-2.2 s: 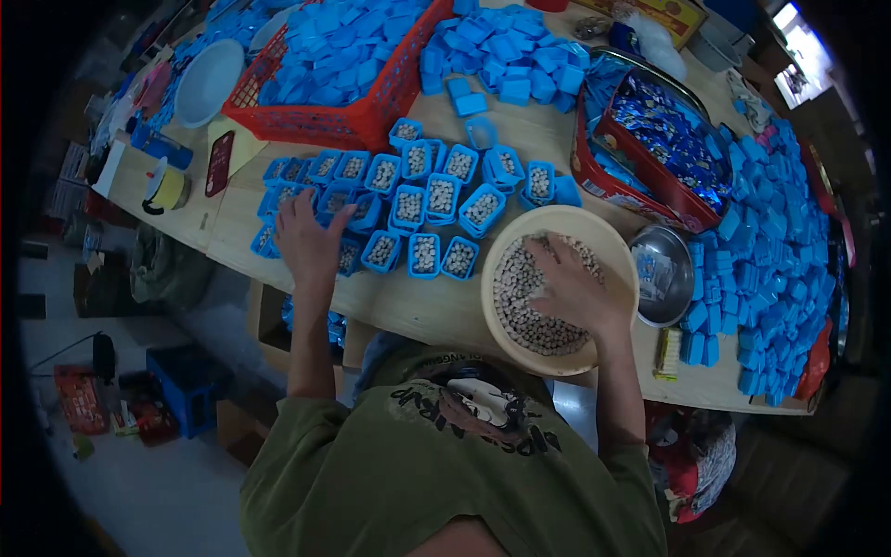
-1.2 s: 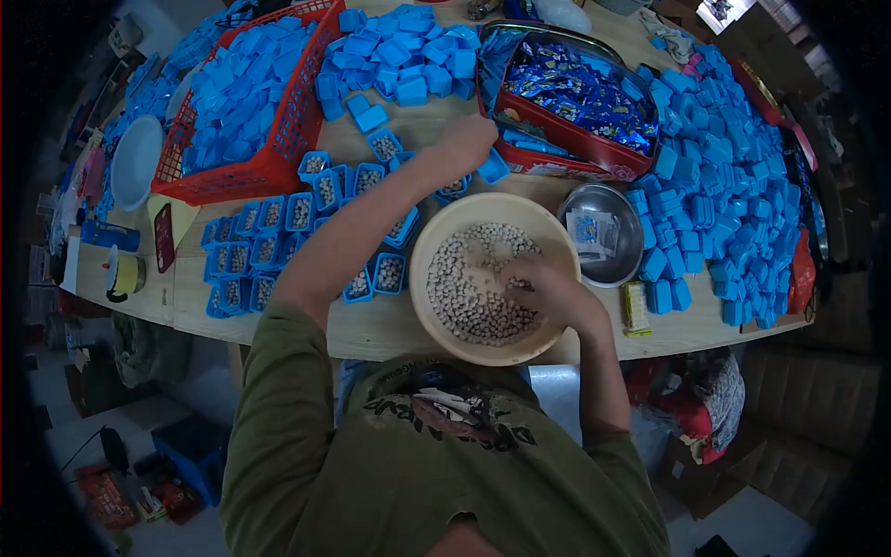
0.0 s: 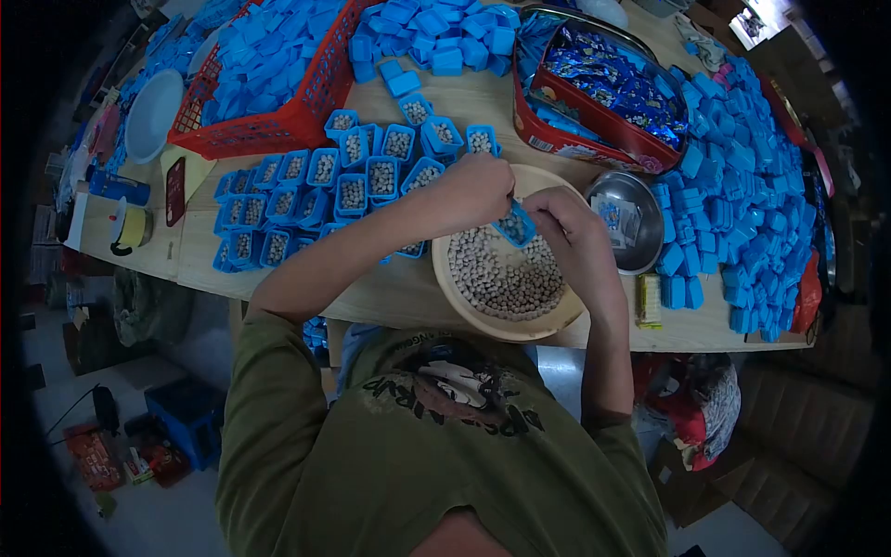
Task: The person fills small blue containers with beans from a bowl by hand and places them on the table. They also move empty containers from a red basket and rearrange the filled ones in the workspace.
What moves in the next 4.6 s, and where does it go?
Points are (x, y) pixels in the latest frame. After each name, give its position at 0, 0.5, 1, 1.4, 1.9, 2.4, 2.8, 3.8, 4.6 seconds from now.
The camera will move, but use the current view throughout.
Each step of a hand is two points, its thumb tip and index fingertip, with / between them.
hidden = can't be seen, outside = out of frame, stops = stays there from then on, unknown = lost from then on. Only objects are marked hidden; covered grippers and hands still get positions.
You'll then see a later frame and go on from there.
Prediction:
small blue container: (514, 226) (516, 229) (397, 192) (270, 175) (309, 166) stops
small blue container: (405, 85) (405, 85) (405, 85) (405, 85) (405, 85) (411, 67) (393, 62) (486, 225) (493, 245)
left hand: (501, 203)/(495, 199) (502, 203)/(497, 202) (383, 180)/(392, 166) (256, 177)/(263, 164) (303, 152)/(302, 135) (401, 85)/(422, 72) (390, 80)/(394, 46) (481, 258)/(484, 201) (484, 271)/(496, 219)
right hand: (534, 217)/(532, 208) (535, 221)/(531, 209) (539, 255)/(534, 230) (533, 259)/(530, 233) (537, 263)/(537, 233) (497, 298)/(474, 247) (489, 283)/(478, 276) (537, 292)/(533, 259) (513, 248)/(506, 232)

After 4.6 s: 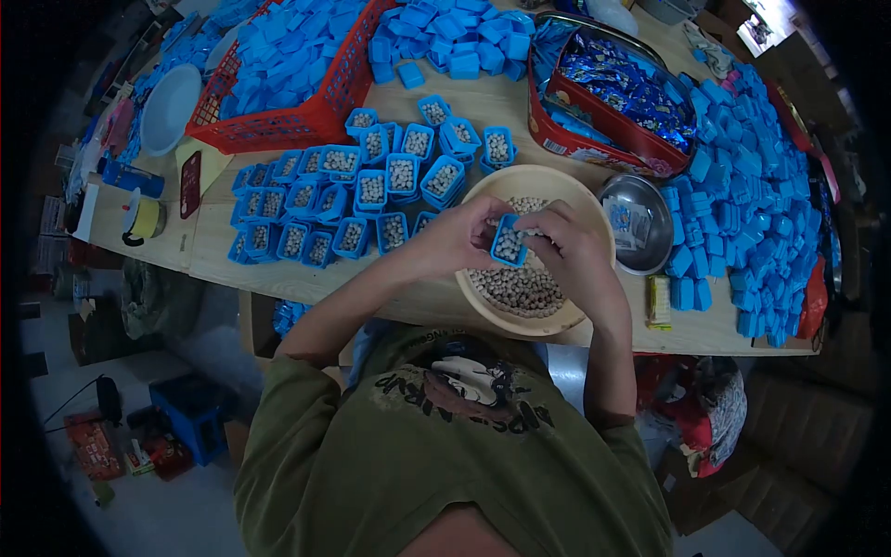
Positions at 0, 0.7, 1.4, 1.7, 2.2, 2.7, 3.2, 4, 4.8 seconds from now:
small blue container: (510, 241) (513, 241) (426, 107) (433, 101) stops
small blue container: (411, 75) (411, 75) (411, 75) (411, 75) (411, 75) (415, 56) (511, 213) (526, 227) (431, 162)
left hand: (501, 266)/(512, 216) (502, 268)/(516, 217) (425, 136)/(421, 93) (428, 125)/(425, 89) (403, 91)/(402, 57) (416, 72)/(410, 48) (502, 246)/(516, 196) (521, 262)/(534, 181) (441, 194)/(428, 120)
right hand: (530, 243)/(523, 227) (533, 238)/(527, 217) (551, 249)/(547, 236) (545, 263)/(542, 234) (511, 283)/(482, 232) (513, 297)/(499, 285) (550, 248)/(545, 229) (539, 228)/(539, 209) (547, 264)/(545, 243)

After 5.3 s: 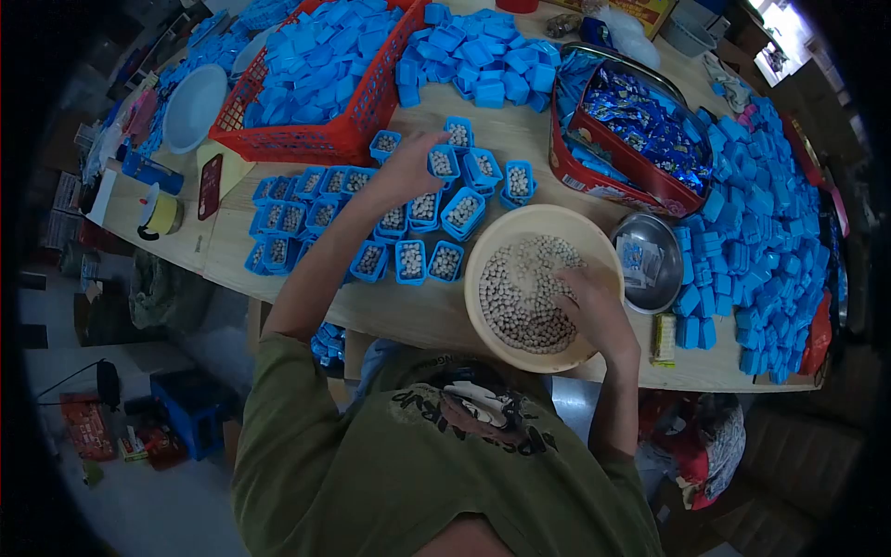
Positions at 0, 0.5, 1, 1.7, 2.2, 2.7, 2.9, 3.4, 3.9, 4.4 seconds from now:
small blue container: hidden hidden (418, 74) (498, 171) (532, 272) (524, 255) (520, 258) (527, 268) (505, 199) (506, 139)
left hand: (441, 186)/(448, 136) (420, 117)/(406, 82) (411, 71)/(405, 54) (499, 205)/(508, 144) (530, 300)/(545, 243) (522, 289)/(535, 232) (515, 287)/(532, 233) (524, 298)/(537, 241) (512, 236)/(515, 175) (495, 156)/(510, 118)
right hand: (559, 302)/(559, 279) (553, 309)/(566, 262) (534, 316)/(522, 293) (557, 302)/(553, 287) (555, 286)/(547, 260) (538, 337)/(529, 311) (543, 326)/(534, 312) (554, 278)/(547, 254) (547, 318)/(552, 300) (545, 302)/(540, 258)

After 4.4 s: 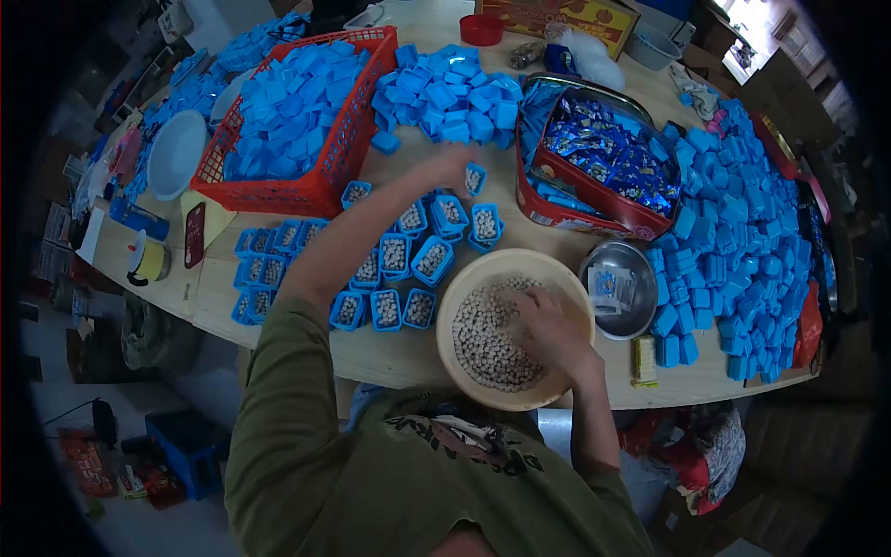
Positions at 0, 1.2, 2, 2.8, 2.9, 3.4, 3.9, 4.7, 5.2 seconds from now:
small blue container: hidden (453, 232) (505, 319) (468, 172) (470, 179) (469, 187) (469, 187) (469, 187) hidden
small blue container: (386, 142) (386, 142) (386, 142) (386, 142) (386, 142) (404, 146) (399, 129) (496, 326) (473, 205)
left hand: (464, 198)/(476, 158) (459, 261)/(463, 214) (502, 351)/(514, 278) (465, 194)/(470, 146) (466, 198)/(475, 155) (403, 159)/(398, 129) (402, 148)/(387, 110) (488, 343)/(506, 294) (477, 232)/(478, 174)
right hand: (518, 339)/(510, 298) (519, 354)/(509, 342) (519, 330)/(507, 299) (527, 342)/(528, 315) (527, 345)/(528, 315) (516, 379)/(515, 332) (489, 365)/(480, 359) (516, 324)/(513, 307) (525, 345)/(520, 328)

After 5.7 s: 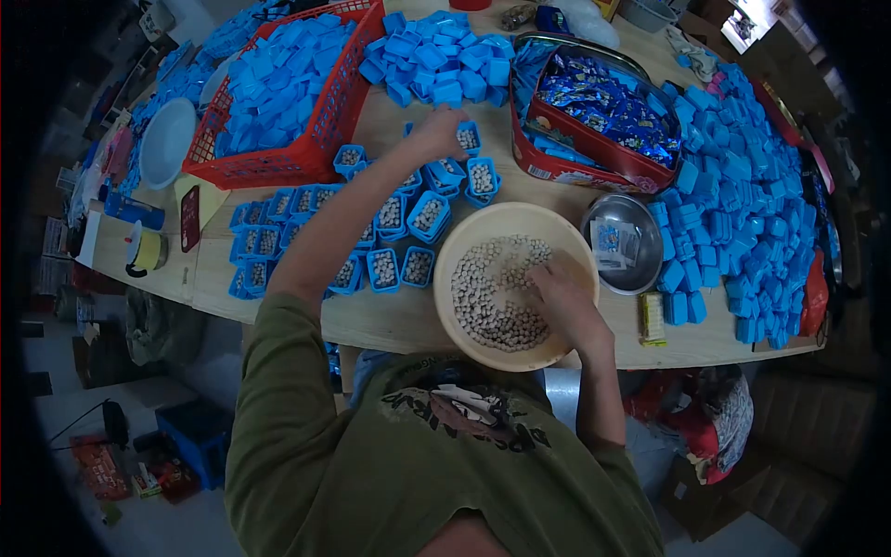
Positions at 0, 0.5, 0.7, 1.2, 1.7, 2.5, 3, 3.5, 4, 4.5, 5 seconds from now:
small blue container: hidden hidden (402, 93) (418, 96) (508, 283) (495, 269) (502, 281) (427, 157) (388, 142) stops
left hand: (463, 162)/(463, 119) (415, 114)/(402, 82) (405, 109)/(388, 82) (429, 119)/(425, 71) (510, 313)/(518, 262) (493, 296)/(505, 243) (499, 309)/(511, 247) (438, 188)/(421, 134) (385, 155)/(386, 125) (448, 108)/(462, 78) (470, 94)/(461, 75)
right hand: (531, 300)/(533, 279) (495, 329)/(469, 304) (500, 325)/(486, 319) (523, 319)/(513, 306) (523, 295)/(514, 273) (521, 332)/(511, 314) (515, 292)/(511, 270) (530, 328)/(528, 293) (504, 339)/(484, 282) (495, 333)/(471, 310) (524, 313)/(516, 306)

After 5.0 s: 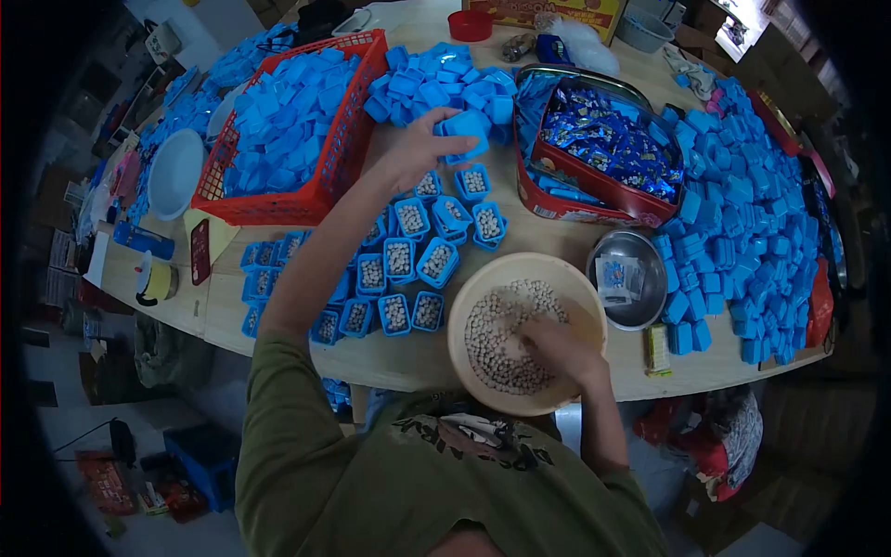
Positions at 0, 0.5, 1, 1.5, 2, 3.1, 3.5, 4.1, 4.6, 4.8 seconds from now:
beige bowl of beans: (528, 333) (528, 333) (528, 333) (525, 331) (549, 293) (582, 254) stops
small blue container: (457, 138) (512, 314) (486, 334) (450, 366) (457, 345) (509, 312) (527, 326) (532, 325) stops
small blue container: (472, 131) (534, 340) (533, 362) (590, 337) (642, 369) (599, 277) (566, 271) stops
left hand: (475, 140)/(465, 118) (529, 312)/(528, 290) (507, 339)/(506, 311) (471, 376)/(469, 354) (480, 341)/(479, 321) (530, 328)/(518, 274) (540, 352)/(538, 285) (539, 353)/(537, 312) (542, 347)/(534, 310) (541, 345)/(534, 309)
right hand: (531, 353)/(524, 346) (510, 348)/(535, 293) (527, 365)/(537, 315) (594, 317)/(602, 298) (630, 305)/(637, 285) (586, 257)/(600, 235) (569, 301)/(585, 266) (563, 290)/(559, 281) (542, 328)/(529, 320) (541, 329)/(528, 321)

